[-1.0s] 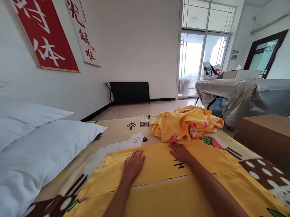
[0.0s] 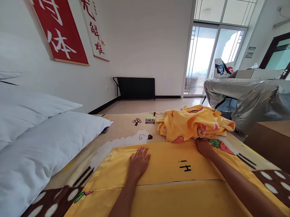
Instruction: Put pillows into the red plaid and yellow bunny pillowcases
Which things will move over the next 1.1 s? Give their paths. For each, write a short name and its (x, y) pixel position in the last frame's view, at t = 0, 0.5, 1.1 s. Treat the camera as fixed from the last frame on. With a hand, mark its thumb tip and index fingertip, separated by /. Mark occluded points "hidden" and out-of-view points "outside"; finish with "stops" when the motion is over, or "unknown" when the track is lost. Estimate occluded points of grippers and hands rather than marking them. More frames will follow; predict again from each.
left hand: (148, 155)/(147, 149) (142, 155)/(142, 151) (146, 156)/(145, 151)
right hand: (193, 144)/(195, 142) (170, 140)/(170, 134) (169, 157)/(166, 151)

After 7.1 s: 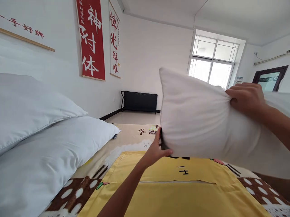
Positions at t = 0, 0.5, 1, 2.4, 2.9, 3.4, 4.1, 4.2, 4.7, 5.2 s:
white pillow with navy stripe: (227, 124) (210, 151) (207, 161) (222, 157) (219, 169) (214, 158) (214, 161) (214, 162) (217, 166) (216, 155)
left hand: (172, 149)/(159, 126) (184, 182)/(179, 172) (188, 195)/(194, 192) unknown
right hand: (237, 97)/(237, 102) (210, 118)/(204, 120) (192, 145)/(180, 132) (183, 174)/(175, 158) (180, 195)/(174, 183) (195, 184)/(180, 175) (185, 196)/(176, 185) (183, 199)/(175, 187) (183, 200)/(174, 192) (191, 181)/(178, 167)

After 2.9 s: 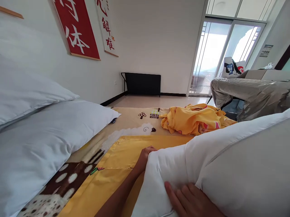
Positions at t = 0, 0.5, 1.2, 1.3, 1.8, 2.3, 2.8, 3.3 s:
white pillow with navy stripe: (231, 169) (227, 158) (225, 160) (226, 161) (229, 164) (229, 150) (229, 148) (222, 150)
left hand: (156, 155)/(156, 159) (150, 147)/(156, 147) (173, 212)/(180, 159) (169, 214)/(181, 161) outside/(183, 165) outside/(180, 170) (165, 167)/(173, 152) (162, 158)/(168, 152)
right hand: (175, 202)/(167, 184) (196, 188)/(176, 176) (181, 200)/(171, 185) (179, 202)/(169, 186) (179, 201)/(169, 191) (191, 177)/(176, 161) (189, 169)/(172, 149) (184, 162)/(167, 146)

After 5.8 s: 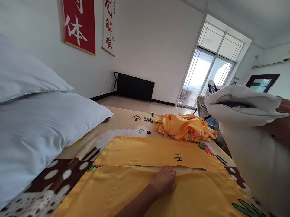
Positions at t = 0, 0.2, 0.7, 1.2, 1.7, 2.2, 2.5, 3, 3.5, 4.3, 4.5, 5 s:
yellow bunny pillowcase: (152, 175) (151, 177) (141, 176) (132, 158) (123, 177) (123, 174) (126, 173) (138, 185) (137, 189) (139, 196) (137, 201) (137, 202)
white pillow with navy stripe: (254, 142) (250, 144) (222, 154) (211, 159) (217, 167) (220, 167) (216, 165) (208, 159) (208, 162) (216, 163) (217, 164) (221, 167)
left hand: (174, 185)/(173, 178) (175, 192)/(173, 183) outside/(171, 209) (156, 178)/(159, 184) (152, 159)/(155, 158) (154, 145)/(152, 152) (156, 145)/(152, 153) (150, 150)/(147, 154) (150, 145)/(144, 149) (151, 148)/(150, 151) (147, 159)/(148, 153) (138, 155)/(138, 156)
right hand: (252, 109)/(265, 117) (237, 111)/(252, 121) (195, 132)/(186, 125) (176, 164)/(165, 157) (171, 186)/(162, 171) (167, 198)/(161, 181) (173, 168)/(165, 160) (170, 148)/(167, 144) (166, 153)/(163, 149) (159, 158)/(157, 152) stops

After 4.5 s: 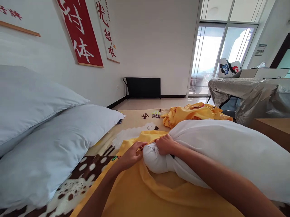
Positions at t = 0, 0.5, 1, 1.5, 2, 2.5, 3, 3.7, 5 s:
yellow bunny pillowcase: (145, 187) (148, 190) (155, 197) (148, 193) (149, 189) (144, 188) (146, 196) (148, 199) (164, 194)
white pillow with navy stripe: (222, 154) (228, 156) (236, 159) (232, 162) (228, 161) (237, 165) (240, 166) (234, 168) (238, 158)
left hand: (145, 153)/(148, 147) (138, 150)/(139, 151) (159, 146)/(158, 145) (154, 146)/(154, 145) (156, 151)/(156, 150) (154, 132)/(156, 129) (171, 134)/(171, 128) (164, 141)/(166, 137) (175, 149)/(173, 156)
right hand: (160, 151)/(158, 146) (160, 151)/(159, 146) (161, 154)/(159, 149) (169, 151)/(161, 136) (175, 137)/(177, 131) (179, 152)/(177, 152) (176, 147)/(175, 147) (180, 136)/(178, 137) (177, 178)/(170, 175)

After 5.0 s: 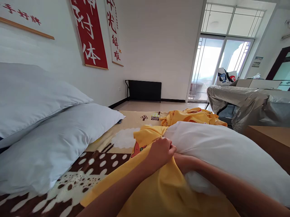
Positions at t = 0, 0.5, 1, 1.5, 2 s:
yellow bunny pillowcase: (156, 184) (147, 161) (146, 170) (141, 141) (157, 132)
white pillow with navy stripe: (224, 157) (220, 163) (220, 163) (232, 161) (226, 152)
left hand: (169, 146)/(167, 152) (176, 198)/(171, 202) (158, 146)/(161, 139) (180, 130)/(182, 129) (149, 131)/(149, 132)
right hand: (170, 173)/(164, 170) (179, 127)/(176, 119) (179, 141)/(179, 138) (181, 148)/(180, 150) (192, 107)/(192, 106)

